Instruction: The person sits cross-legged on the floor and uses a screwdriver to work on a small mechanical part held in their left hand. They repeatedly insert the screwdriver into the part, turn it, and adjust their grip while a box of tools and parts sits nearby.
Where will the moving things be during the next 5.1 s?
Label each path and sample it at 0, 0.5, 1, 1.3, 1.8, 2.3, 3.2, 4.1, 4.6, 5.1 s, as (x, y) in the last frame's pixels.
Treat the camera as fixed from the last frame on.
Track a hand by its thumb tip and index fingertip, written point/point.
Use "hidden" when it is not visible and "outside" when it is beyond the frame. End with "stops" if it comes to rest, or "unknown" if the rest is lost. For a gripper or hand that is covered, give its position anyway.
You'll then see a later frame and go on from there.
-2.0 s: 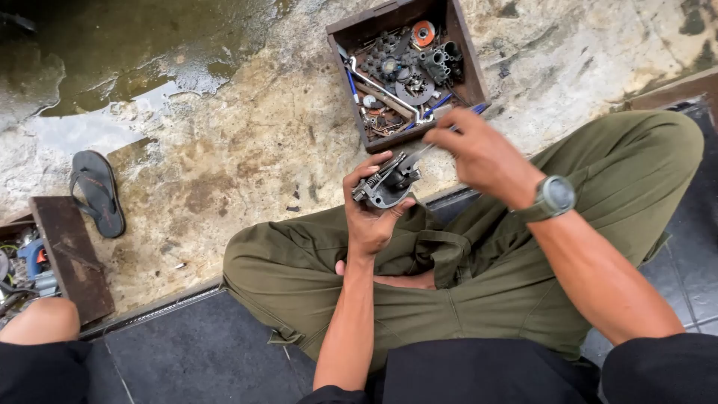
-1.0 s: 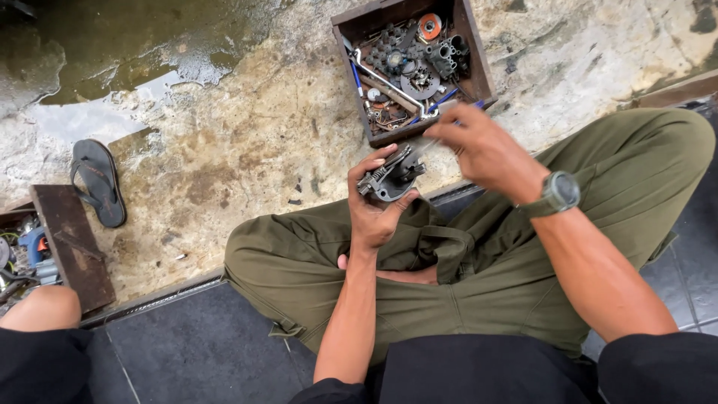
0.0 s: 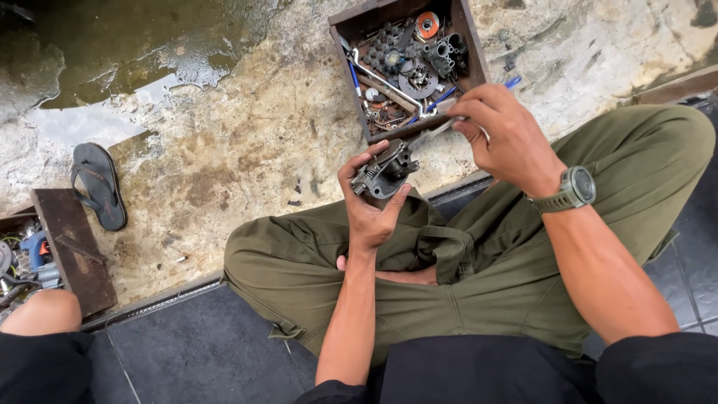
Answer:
small gray metal mechanical part: (384, 174) (376, 169) (375, 171) (377, 171) (377, 172) (378, 172) (379, 170) (361, 169) stops
small blue-handled brush tool: (460, 117) (444, 140) (459, 122) (448, 130) (456, 120) (454, 120) (461, 113) (445, 131) (446, 131) (439, 137)
left hand: (409, 186)/(368, 158) (407, 184)/(361, 163) (413, 178)/(362, 164) (414, 179)/(365, 166) (412, 178)/(360, 159) (413, 177)/(369, 150) (415, 177)/(369, 149) (369, 181)/(353, 147) (355, 188)/(354, 153) (353, 189)/(357, 155)
right hand: (454, 122)/(453, 115) (438, 143)/(433, 132) (448, 128)/(447, 123) (434, 139)/(435, 141) (442, 129)/(445, 129) (442, 126)/(444, 130) (449, 119)/(454, 120) (434, 136)/(436, 140) (437, 133)/(434, 133) (435, 138)/(433, 141)

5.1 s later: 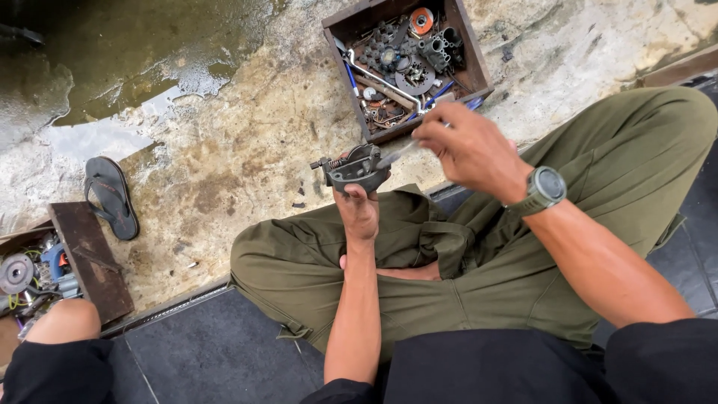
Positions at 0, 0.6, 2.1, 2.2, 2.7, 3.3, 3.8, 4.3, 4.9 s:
small blue-handled brush tool: (429, 134) (424, 140) (429, 137) (426, 141) (420, 148) (418, 151) (414, 157) (410, 162) (417, 151)
left hand: (347, 191)/(350, 156) (350, 189)/(351, 152) (353, 199)/(355, 149) (332, 200)/(355, 149) (320, 195)/(346, 150) (338, 193)/(352, 149) stops
right hand: (425, 135)/(423, 138) (415, 147)/(412, 143) (422, 139)/(420, 142) (419, 146)/(419, 148) (415, 154)/(416, 153) (413, 156)/(419, 156) (411, 161)/(415, 165) (409, 167)/(412, 170) (415, 160)/(414, 162)

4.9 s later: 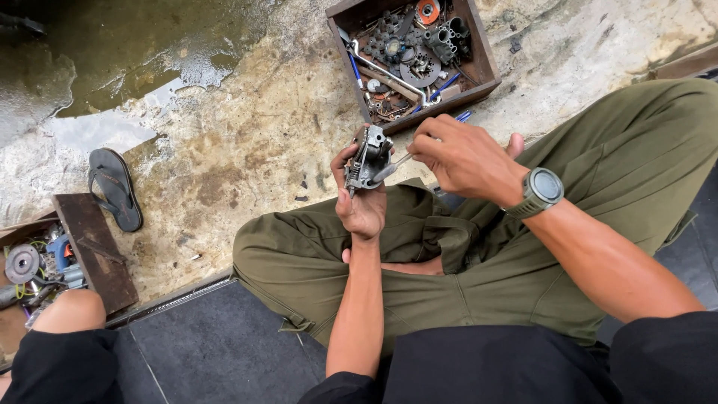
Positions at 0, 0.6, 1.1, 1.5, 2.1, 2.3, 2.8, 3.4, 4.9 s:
small gray metal mechanical part: (369, 158) (370, 158) (372, 158) (369, 160) (368, 158) (365, 161) (368, 166) (377, 170) (375, 175)
small blue-handled brush tool: (421, 147) (422, 144) (419, 152) (419, 154) (423, 153) (427, 149) (417, 165) (418, 165) (415, 171)
left hand: (338, 190)/(353, 145) (340, 189)/(356, 143) (337, 187)/(356, 143) (345, 192)/(355, 147) (369, 193)/(360, 149) (350, 176)/(359, 154) (375, 179)/(344, 136) (388, 187)/(357, 140) (367, 182)/(350, 146)
right hand: (418, 156)/(417, 158) (420, 149)/(420, 149) (418, 154)/(414, 157) (418, 156)/(419, 156) (416, 161)/(420, 156) (423, 154)/(429, 145) (411, 168)/(415, 163) (407, 165)/(415, 164) (410, 167)/(420, 173)

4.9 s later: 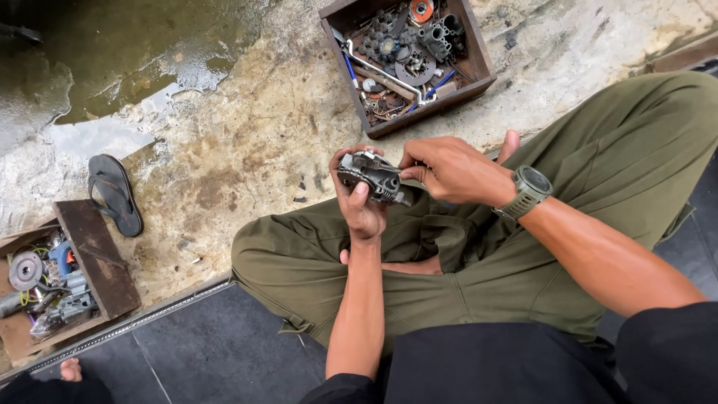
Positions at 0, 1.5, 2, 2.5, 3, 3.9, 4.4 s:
small blue-handled brush tool: (411, 172) (423, 145) (415, 155) (426, 147) (434, 140) (443, 132) (435, 142)
left hand: (363, 183)/(345, 148) (353, 177)/(346, 143) (336, 171)/(350, 141) (339, 168)/(354, 142) (340, 167)/(357, 141) (350, 165)/(366, 144) (364, 165)/(378, 148)
right hand: (406, 168)/(416, 174) (416, 146)/(419, 146) (411, 155)/(408, 157) (419, 149)/(423, 155) (418, 150)/(429, 150) (427, 148)/(433, 145) (420, 158)/(430, 160)

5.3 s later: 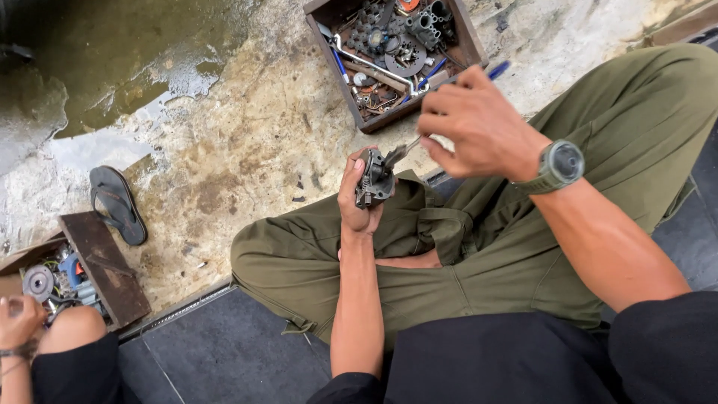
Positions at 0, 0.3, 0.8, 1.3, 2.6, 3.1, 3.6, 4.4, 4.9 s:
small gray metal mechanical part: (375, 177) (375, 177) (371, 176) (372, 176) (372, 177) (371, 179) (372, 178) (372, 163) (381, 163)
small blue-handled brush tool: (441, 119) (440, 122) (432, 127) (430, 133) (438, 123) (436, 123) (427, 135) (425, 109) (415, 123)
left hand: (355, 162)/(371, 147) (355, 161)/(370, 146) (353, 162)/(366, 146) (354, 164)/(367, 146) (355, 164)/(368, 146) (356, 166)/(368, 147) (356, 166)/(369, 147) (397, 168)/(363, 145) (408, 169)/(376, 146)
right hand: (423, 138)/(425, 130) (424, 141)/(428, 134) (419, 144)/(419, 138) (415, 149)/(426, 151) (427, 137)/(430, 140) (426, 136)/(430, 139) (415, 153)/(422, 152) (429, 108)/(425, 108) (399, 136)/(406, 145)

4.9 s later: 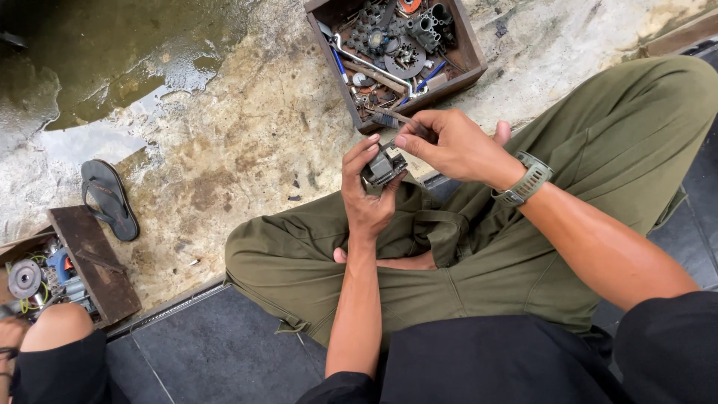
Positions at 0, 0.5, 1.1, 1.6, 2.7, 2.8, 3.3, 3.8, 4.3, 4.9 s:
small blue-handled brush tool: (417, 126) (425, 111) (422, 139) (428, 130) (424, 119) (419, 124) (413, 135) (415, 136) (410, 140) (409, 141)
left hand: (408, 171)/(377, 148) (406, 168)/(367, 139) (400, 163)/(362, 141) (398, 163)/(360, 142) (370, 175)/(355, 136) (355, 171)/(351, 137) (373, 166)/(356, 133) (373, 167)/(349, 129) (363, 167)/(349, 136) (361, 169)/(342, 134)
right hand: (402, 138)/(408, 148) (422, 110)/(415, 117) (407, 144)/(415, 135) (410, 130)/(419, 128) (410, 130)/(400, 122) (408, 142)/(399, 128) (403, 146)/(395, 144) (404, 145)/(390, 143) (400, 146)/(388, 147) (398, 146)/(385, 146)

